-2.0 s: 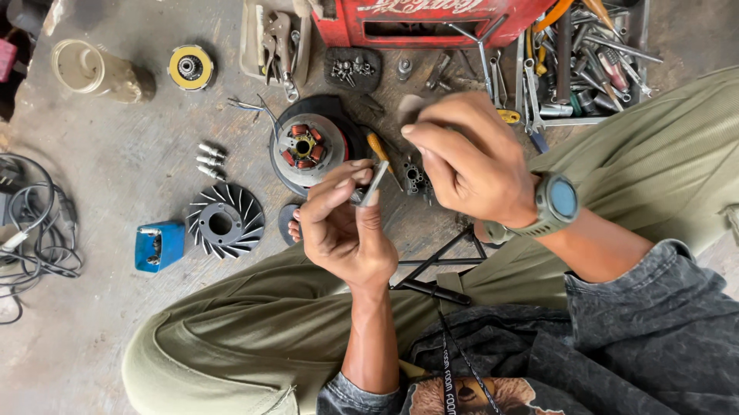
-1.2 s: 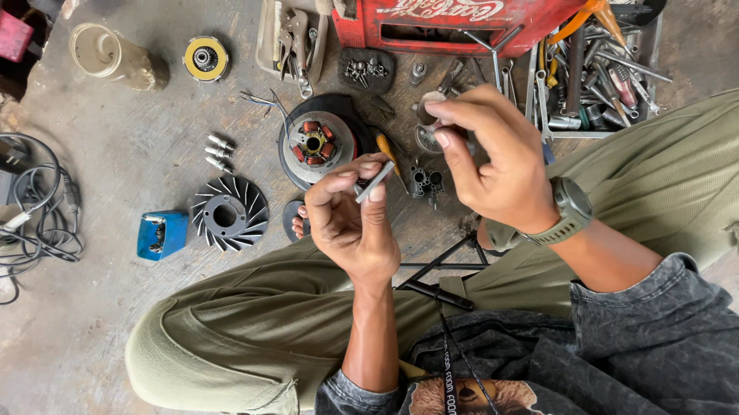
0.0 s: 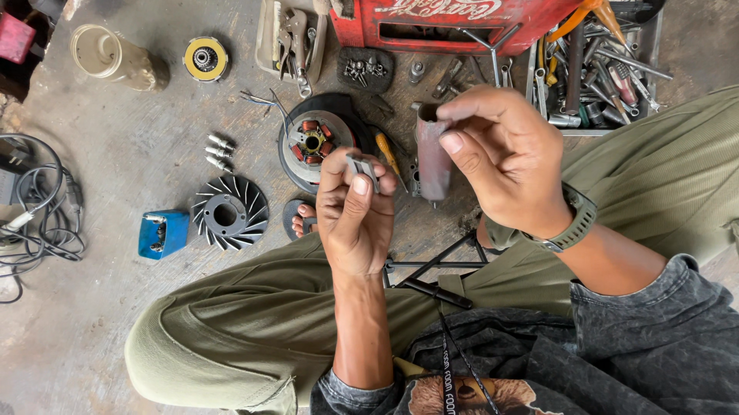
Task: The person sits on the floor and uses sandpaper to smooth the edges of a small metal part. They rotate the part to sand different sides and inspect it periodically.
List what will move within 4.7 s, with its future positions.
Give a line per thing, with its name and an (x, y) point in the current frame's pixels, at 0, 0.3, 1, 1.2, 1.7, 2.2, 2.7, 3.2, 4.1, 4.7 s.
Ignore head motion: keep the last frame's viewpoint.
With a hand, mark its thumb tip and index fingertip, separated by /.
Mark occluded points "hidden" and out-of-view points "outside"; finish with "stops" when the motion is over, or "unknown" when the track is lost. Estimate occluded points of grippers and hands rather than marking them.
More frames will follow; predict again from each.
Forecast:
small grey metal part: (363, 173) (365, 174) (379, 174) (384, 173) (385, 174) (389, 178) (390, 179) (391, 181) stops
curled piece of sandpaper: (432, 152) (433, 162) (409, 139) (410, 142) (412, 141) (409, 129) stops
left hand: (364, 183)/(354, 155) (358, 180)/(353, 152) (383, 175)/(374, 172) (382, 177)/(375, 175) (383, 179)/(383, 173) (388, 188)/(388, 176) (392, 186)/(390, 178) (391, 188)/(390, 180) stops
right hand: (451, 135)/(450, 112) (443, 149)/(440, 127) (421, 163)/(418, 147) (433, 154)/(426, 139) (423, 161)/(436, 140) (420, 169)/(407, 156) (414, 172)/(410, 157) (412, 163)/(412, 163) (424, 158)/(414, 160) (426, 170)/(414, 173)

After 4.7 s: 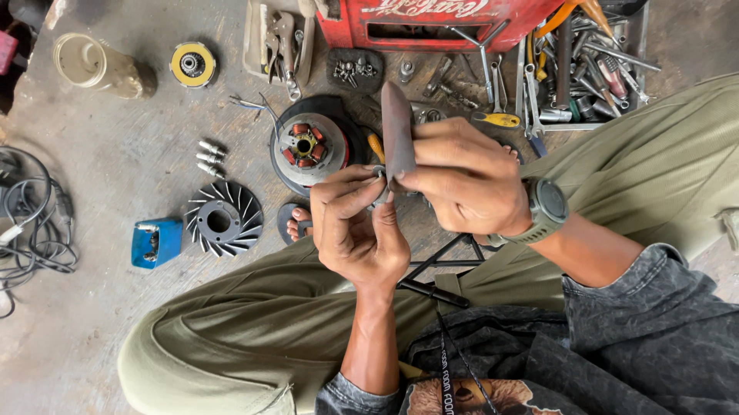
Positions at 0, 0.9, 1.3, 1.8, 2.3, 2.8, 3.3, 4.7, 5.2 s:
curled piece of sandpaper: (397, 131) (415, 123) (407, 126) (404, 125) (405, 125) (405, 123) (402, 124) (397, 135) (398, 135)
right hand: (415, 172)/(403, 175) (423, 156)/(418, 159) (410, 166)/(396, 171) (410, 164)/(397, 166) (412, 167)/(398, 167) (410, 164)/(400, 164) (410, 167)/(400, 170) (415, 182)/(398, 188) (409, 182)/(402, 189)

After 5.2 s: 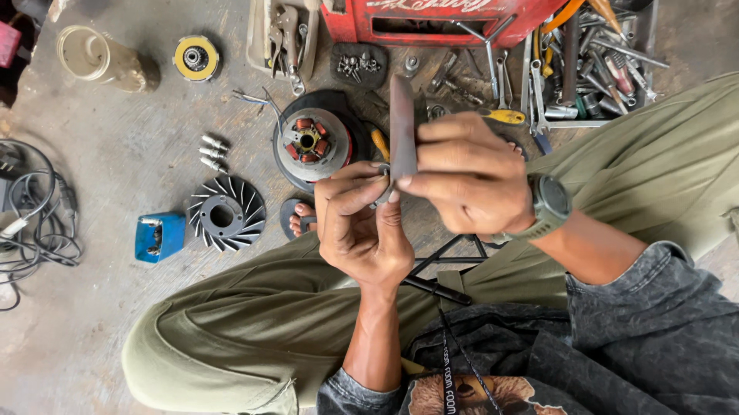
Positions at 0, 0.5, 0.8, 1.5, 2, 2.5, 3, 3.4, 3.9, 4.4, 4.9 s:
right hand: (413, 177)/(406, 184) (420, 175)/(405, 181) (416, 165)/(406, 171) (410, 175)/(402, 177) (416, 163)/(402, 171) (421, 163)/(402, 168) (418, 163)/(403, 166) (412, 174)/(401, 180) (416, 173)/(402, 181) (412, 182)/(401, 184) (415, 184)/(399, 188)

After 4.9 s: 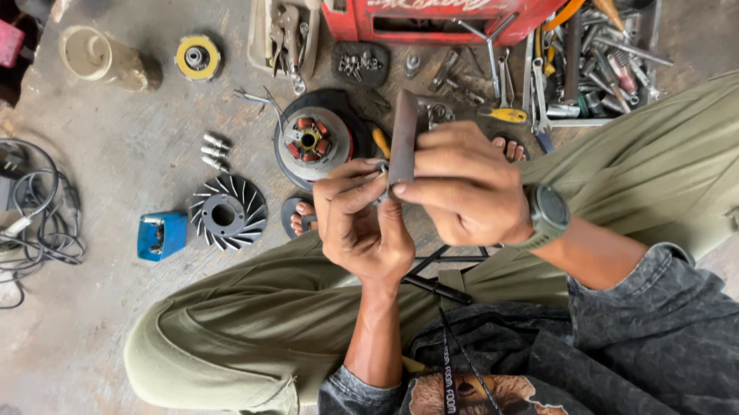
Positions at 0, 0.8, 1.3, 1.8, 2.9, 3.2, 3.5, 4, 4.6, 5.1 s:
curled piece of sandpaper: (403, 139) (403, 139) (404, 136) (405, 135) (403, 162) (422, 124) (421, 151) (407, 140) (395, 139) (404, 138)
left hand: (388, 194)/(387, 181) (388, 191)/(386, 183) (388, 190)/(384, 183) (390, 192)/(386, 184) (370, 196)/(369, 187) (367, 191)/(364, 190) (376, 189)/(369, 187) (385, 181)/(379, 175) (387, 176)/(379, 167) (388, 182)/(380, 174)
right hand: (416, 185)/(399, 188) (410, 182)/(402, 189) (413, 179)/(402, 185) (418, 183)/(400, 183) (392, 191)/(375, 185) (432, 138)/(405, 135) (435, 140)/(436, 95) (418, 156)/(425, 142) (411, 167)/(403, 154) (406, 165)/(402, 159)

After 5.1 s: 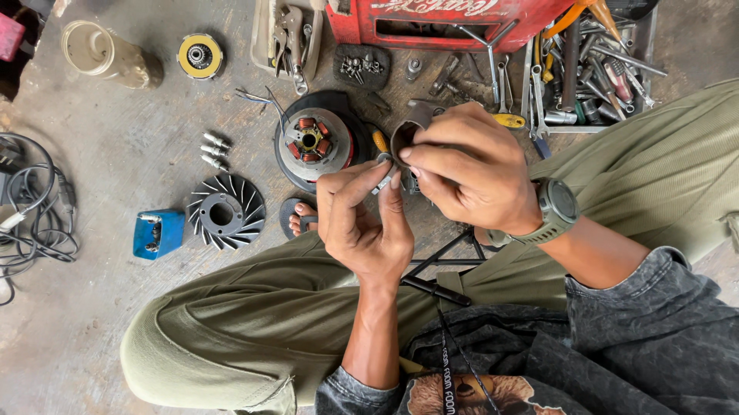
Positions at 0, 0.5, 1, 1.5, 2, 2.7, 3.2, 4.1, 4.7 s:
small grey metal part: (385, 175) (388, 177) (388, 179) (390, 178) (400, 179) (407, 178) (407, 181) (409, 178) (411, 173)
curled piece of sandpaper: (409, 134) (414, 119) (414, 121) (416, 116) (432, 114) (432, 126) (430, 114) (432, 107) (434, 104)
left hand: (392, 177)/(385, 169) (392, 179)/(386, 174) (392, 183)/(387, 180) (390, 184)/(387, 180) (400, 188)/(395, 181) (408, 184)/(403, 180) (409, 184)/(405, 177) stops
right hand: (411, 160)/(407, 154) (411, 168)/(403, 160) (411, 175)/(403, 171) (414, 166)/(407, 164) (428, 168)/(416, 163) (434, 154)/(423, 151) (426, 172)/(421, 173) (437, 153)/(425, 157) (428, 152)/(425, 157)

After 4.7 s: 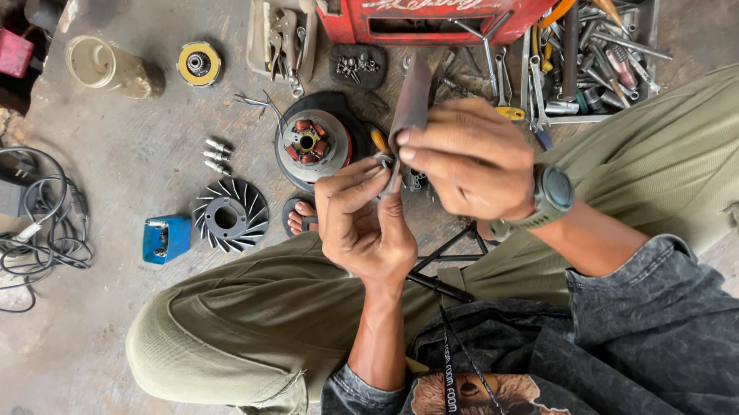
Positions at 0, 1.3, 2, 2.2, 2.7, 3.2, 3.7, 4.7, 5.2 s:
right hand: (408, 153)/(405, 158) (416, 152)/(405, 156) (411, 151)/(405, 157) (416, 149)/(404, 156) (405, 161)/(401, 163) (410, 168)/(400, 165) (403, 163)/(400, 162) (413, 169)/(405, 171) (414, 159)/(406, 161)

